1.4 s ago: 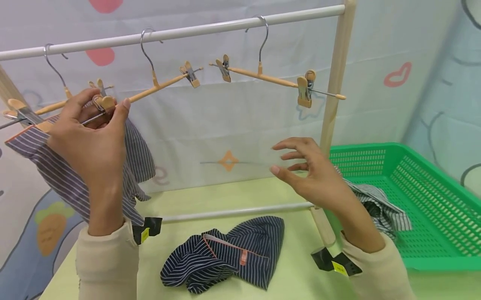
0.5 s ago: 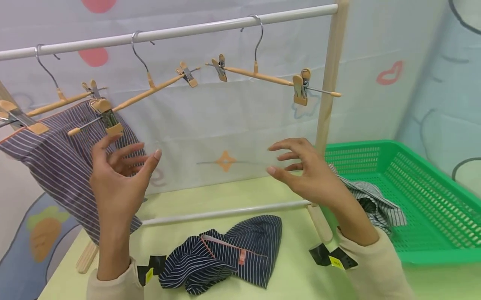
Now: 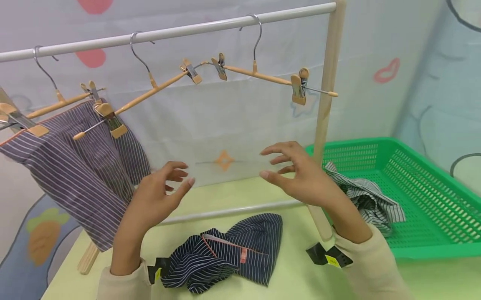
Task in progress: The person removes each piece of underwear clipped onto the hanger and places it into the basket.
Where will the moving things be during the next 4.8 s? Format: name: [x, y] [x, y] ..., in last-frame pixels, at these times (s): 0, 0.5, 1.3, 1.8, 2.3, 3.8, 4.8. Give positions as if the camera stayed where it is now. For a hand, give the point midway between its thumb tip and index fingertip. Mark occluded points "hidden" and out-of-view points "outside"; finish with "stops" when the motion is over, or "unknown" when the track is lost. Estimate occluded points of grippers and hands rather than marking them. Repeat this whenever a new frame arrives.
navy striped underwear: [228, 253] [228, 253] [230, 255] [230, 256] [234, 252] [225, 204] [251, 189]
left hand: [202, 175] [224, 207] [221, 237] [220, 242] [230, 230] [220, 196] [223, 196]
right hand: [267, 165] [268, 164] [265, 166] [263, 168] [253, 179] [236, 196] [258, 169]

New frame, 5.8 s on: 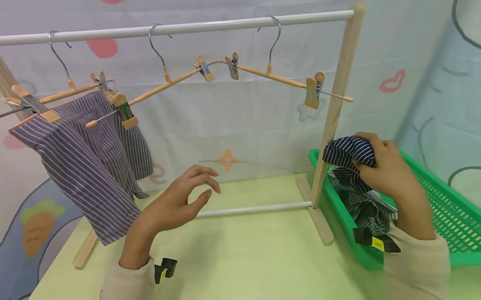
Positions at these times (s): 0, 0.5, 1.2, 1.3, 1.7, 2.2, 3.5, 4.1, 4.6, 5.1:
navy striped underwear: [349, 160] [384, 172] [405, 204] stops
left hand: [222, 190] [224, 192] [225, 192] [225, 193] [224, 189] [219, 175] [174, 150] [162, 144] [150, 144] [120, 137]
right hand: [352, 148] [385, 158] [398, 159] [394, 158] [373, 154] [342, 157] [308, 168] [274, 182] stops

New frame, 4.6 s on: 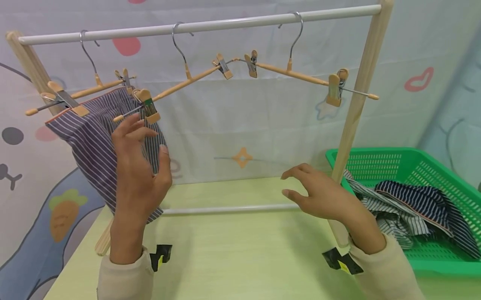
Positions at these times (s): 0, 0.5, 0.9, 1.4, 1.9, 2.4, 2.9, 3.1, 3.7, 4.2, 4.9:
gray striped underwear: [104, 150] [104, 150] [104, 150] [104, 150] [126, 148] [122, 150] [127, 149] [132, 151] [123, 142] [127, 137] [141, 164]
wooden clip hanger: [100, 88] [100, 88] [100, 88] [100, 88] [99, 87] [99, 86] [103, 87] [103, 87] [95, 79] [93, 77] [115, 108]
left hand: [170, 140] [143, 132] [101, 130] [79, 123] [68, 102] [84, 98] [90, 93] [88, 95] [81, 93] [80, 100] [97, 129]

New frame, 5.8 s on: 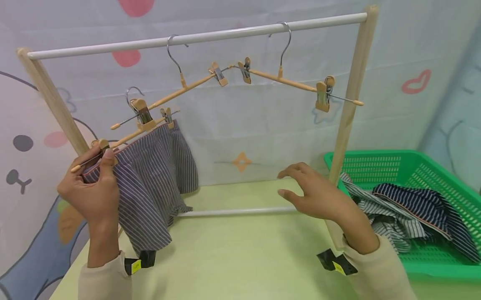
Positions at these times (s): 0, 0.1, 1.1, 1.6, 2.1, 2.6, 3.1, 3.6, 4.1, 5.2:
gray striped underwear: [148, 179] [151, 180] [181, 186] [203, 193] [215, 198] [223, 200] [234, 202] [247, 207] stops
wooden clip hanger: [141, 131] [144, 133] [194, 148] [221, 151] [236, 158] [242, 163] [243, 161] [242, 162] [244, 162] [247, 165]
left hand: [123, 145] [126, 145] [170, 152] [188, 155] [198, 161] [202, 163] [197, 157] [200, 159] [202, 159] [205, 162]
right hand: [283, 183] [283, 183] [280, 179] [279, 166] [284, 158] [289, 154] [294, 152] [297, 150] [296, 152] [295, 155]

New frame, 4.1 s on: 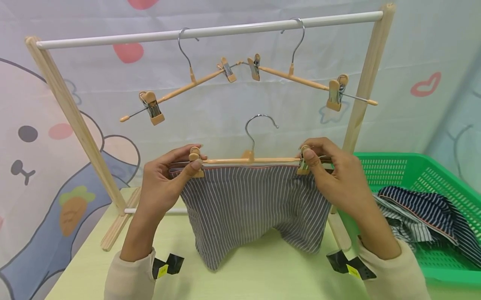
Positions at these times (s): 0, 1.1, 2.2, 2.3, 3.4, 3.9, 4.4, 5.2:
gray striped underwear: [254, 206] [254, 208] [232, 227] stops

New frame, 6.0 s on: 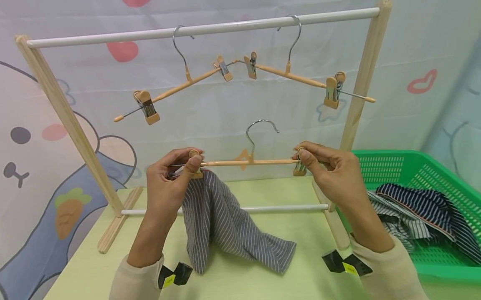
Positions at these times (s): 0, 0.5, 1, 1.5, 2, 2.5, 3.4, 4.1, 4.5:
gray striped underwear: [229, 228] [228, 229] [226, 230] [224, 234] [224, 235] [235, 247] stops

